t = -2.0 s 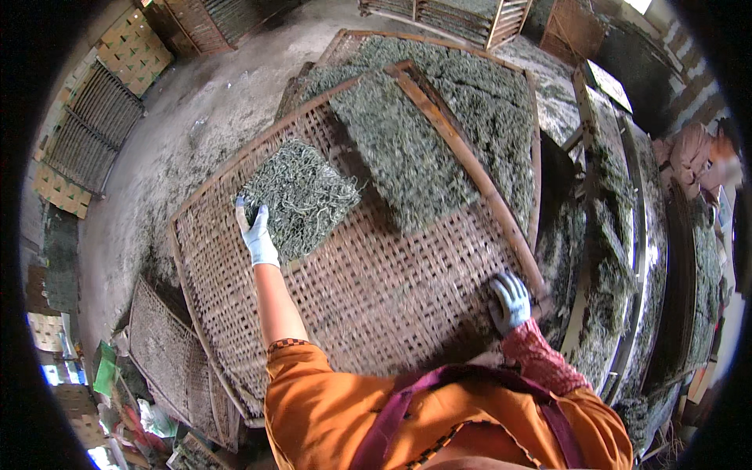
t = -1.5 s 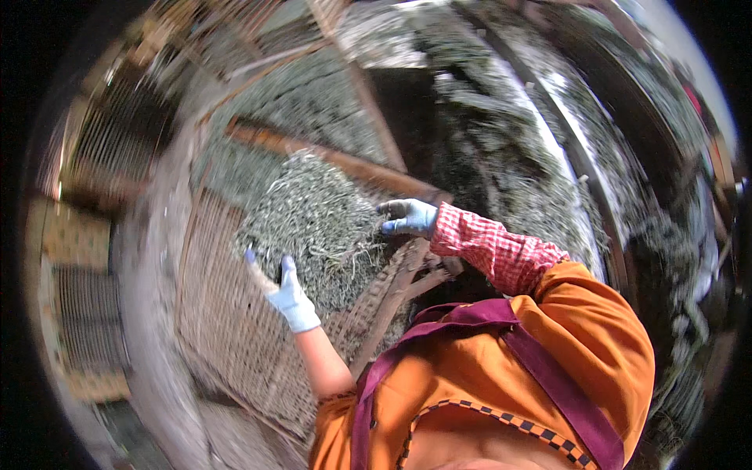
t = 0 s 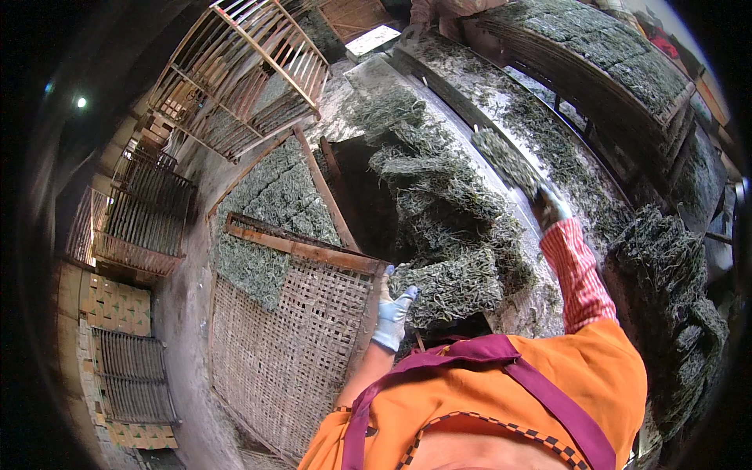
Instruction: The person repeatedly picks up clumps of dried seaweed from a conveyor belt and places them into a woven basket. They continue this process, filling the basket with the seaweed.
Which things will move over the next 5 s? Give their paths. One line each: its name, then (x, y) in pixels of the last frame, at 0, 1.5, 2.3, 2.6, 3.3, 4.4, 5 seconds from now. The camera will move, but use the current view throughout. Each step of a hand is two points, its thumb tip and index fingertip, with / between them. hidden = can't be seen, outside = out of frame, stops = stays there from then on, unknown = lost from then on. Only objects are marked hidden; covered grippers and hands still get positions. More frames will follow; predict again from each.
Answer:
square slab of dried seaweed: (239, 258) (239, 258) (239, 258) (229, 257) (198, 258) (430, 283) (472, 273)
left hand: (417, 292)/(393, 268) (378, 291)/(361, 278) (228, 263)/(217, 271) (209, 268)/(209, 273) (197, 270)/(181, 271) (388, 271)/(368, 236) (434, 246)/(408, 223)
right hand: (544, 187)/(544, 180) (535, 220)/(524, 220) (554, 218)/(546, 214) (556, 191)/(553, 193) (555, 171)/(556, 163) (562, 215)/(562, 206) (542, 234)/(543, 212)

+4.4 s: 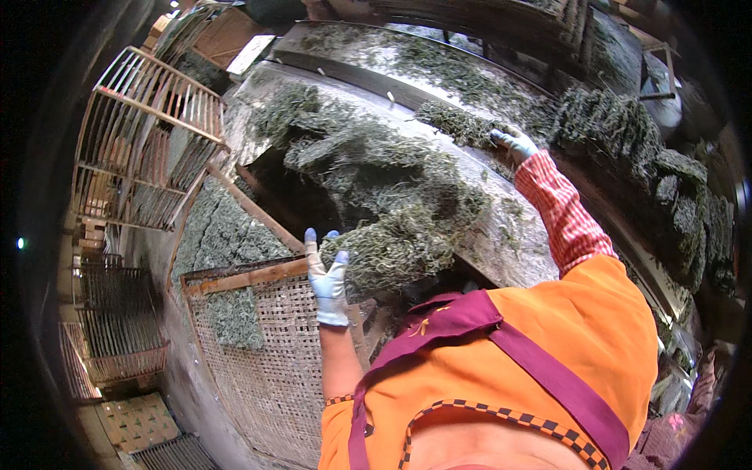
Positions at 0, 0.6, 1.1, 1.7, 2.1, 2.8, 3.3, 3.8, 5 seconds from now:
square slab of dried seaweed: (394, 247) (430, 219) (416, 212) hidden hidden hidden hidden hidden hidden
square slab of dried seaweed: (235, 317) (235, 317) (235, 317) (235, 317) (235, 317) (234, 319) (225, 318) (201, 353) (230, 314)
left hand: (347, 254)/(314, 229) (380, 209)/(347, 201) (371, 193)/(348, 184) (331, 304)/(316, 298) (256, 349)/(244, 360) (215, 336)/(210, 345) (207, 330)/(194, 338) (190, 377)/(177, 385) (236, 362)/(221, 364)
right hand: (492, 129)/(488, 122) (480, 153)/(472, 133) (459, 184)/(448, 172) (406, 166)/(390, 148) (409, 145)/(392, 127) (449, 113)/(444, 89) (408, 147)/(397, 117) (457, 143)/(453, 116) (365, 244)/(349, 229)

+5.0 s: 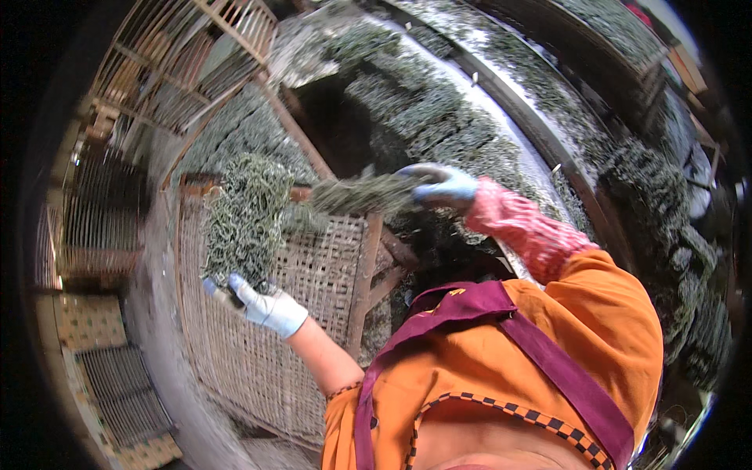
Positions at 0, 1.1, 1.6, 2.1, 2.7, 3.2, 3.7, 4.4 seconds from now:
square slab of dried seaweed: (247, 217) (450, 178) (439, 170) (462, 140) hidden hidden hidden hidden
narrow strip of dried seaweed: (303, 220) (303, 220) (303, 220) (272, 218) (236, 256) (339, 183) (408, 156) (487, 67)
left hand: (232, 277)/(210, 275) (401, 167)/(388, 152) (390, 177)/(375, 163) (342, 219)/(315, 199) (230, 297)/(222, 284) (299, 228)/(301, 210) (344, 188)/(352, 171) (369, 215)/(375, 203)
right hand: (418, 194)/(402, 174) (550, 141)/(546, 130) (479, 113)/(461, 105) (508, 141)/(501, 131) (516, 157)/(517, 146) (528, 137)/(520, 123) (514, 86)/(510, 79) (510, 93)/(507, 84)

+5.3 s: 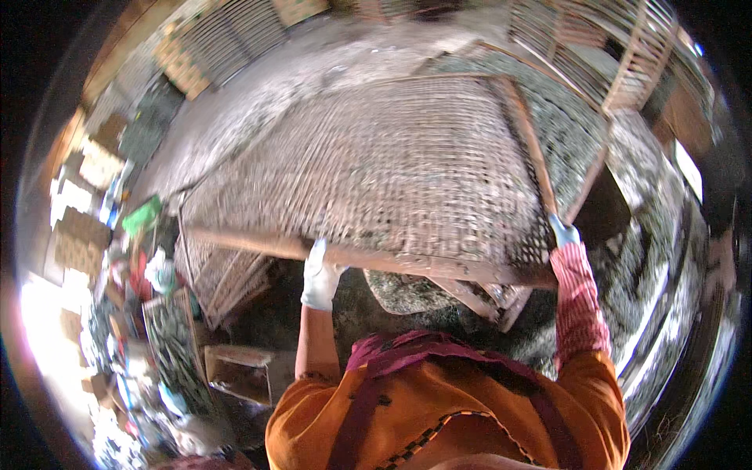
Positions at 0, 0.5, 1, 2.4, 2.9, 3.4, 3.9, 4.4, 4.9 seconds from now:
woven bamboo tray: (382, 176) (263, 157) (215, 218) stops
strip of dried seaweed: hidden hidden hidden (505, 192) (604, 327) (546, 288) (592, 289) (634, 349) hidden
left hand: (322, 247)/(335, 241) (172, 227)/(173, 223) (288, 287)/(294, 284) (517, 140)/(519, 143) (634, 287)/(618, 285) (585, 207)/(576, 220) (605, 224)/(596, 226) (415, 174)/(420, 180) (415, 173)/(419, 185)
right hand: (552, 217)/(552, 224) (379, 201)/(377, 204) (330, 288)/(331, 277) (625, 415)/(644, 404) (585, 352)/(602, 345) (658, 349)/(657, 365) (590, 333)/(596, 322) (620, 381)/(622, 373) (638, 270)/(642, 258)

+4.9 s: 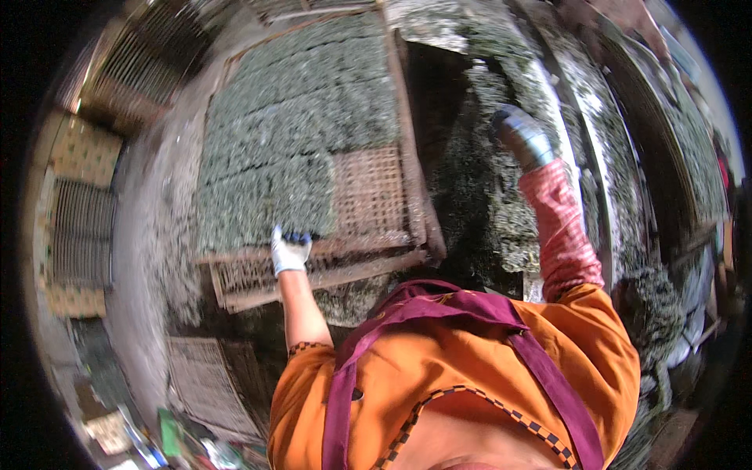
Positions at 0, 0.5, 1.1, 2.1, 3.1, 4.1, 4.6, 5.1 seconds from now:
strip of dried seaweed: (317, 194) (314, 192) (516, 123) hidden hidden hidden hidden hidden
strip of dried seaweed: (290, 197) (285, 198) (316, 212) (590, 178) hidden hidden hidden hidden
strip of dried seaweed: hidden hidden hidden hidden (508, 161) (411, 189) (411, 190) (405, 176)
left hand: (275, 225)/(285, 230) (274, 219)/(287, 213) (297, 238)/(304, 231) (495, 169)/(491, 158) (448, 173)/(445, 146) (264, 222)/(247, 218) (208, 221)/(198, 242) (207, 225)/(194, 234)
right hand: (505, 119)/(501, 105) (327, 213)/(328, 214) (528, 169)/(531, 153) (611, 209)/(603, 198) (608, 182)/(605, 177) (469, 187)/(460, 180) (459, 195)/(457, 187) (456, 187)/(451, 175)

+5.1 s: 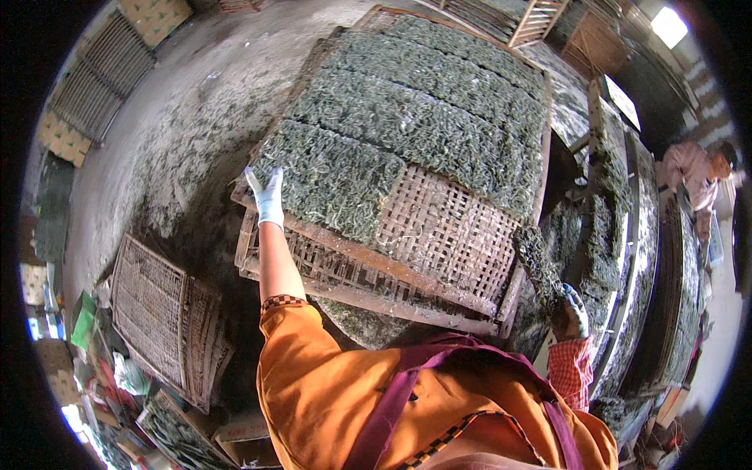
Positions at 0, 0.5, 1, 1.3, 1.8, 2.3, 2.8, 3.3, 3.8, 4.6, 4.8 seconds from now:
strip of dried seaweed: (538, 268) (588, 290) (608, 329) (624, 357) hidden hidden hidden hidden hidden hidden hidden
square slab of dried seaweed: (300, 167) (294, 140) (489, 161) (568, 313) (573, 315) (568, 322) (561, 247) (561, 289) (611, 288) hidden hidden
left hand: (277, 168)/(248, 166) (278, 137)/(254, 127) (495, 156)/(495, 115) (599, 325)/(618, 298) (610, 311)/(629, 283) (609, 314)/(622, 293) (570, 250)/(579, 231) (576, 287)/(585, 266) (557, 291)/(565, 269) (367, 235)/(325, 219) (333, 197)/(291, 197)
right hand: (566, 298)/(563, 285) (589, 329)/(591, 319) (611, 347)/(612, 348) (612, 342)/(609, 316) (598, 356)/(605, 358) (595, 361)/(594, 342) (607, 359)/(608, 354) (641, 295)/(638, 285) (622, 319)/(623, 309) (552, 271)/(544, 258) (458, 257)/(446, 250)

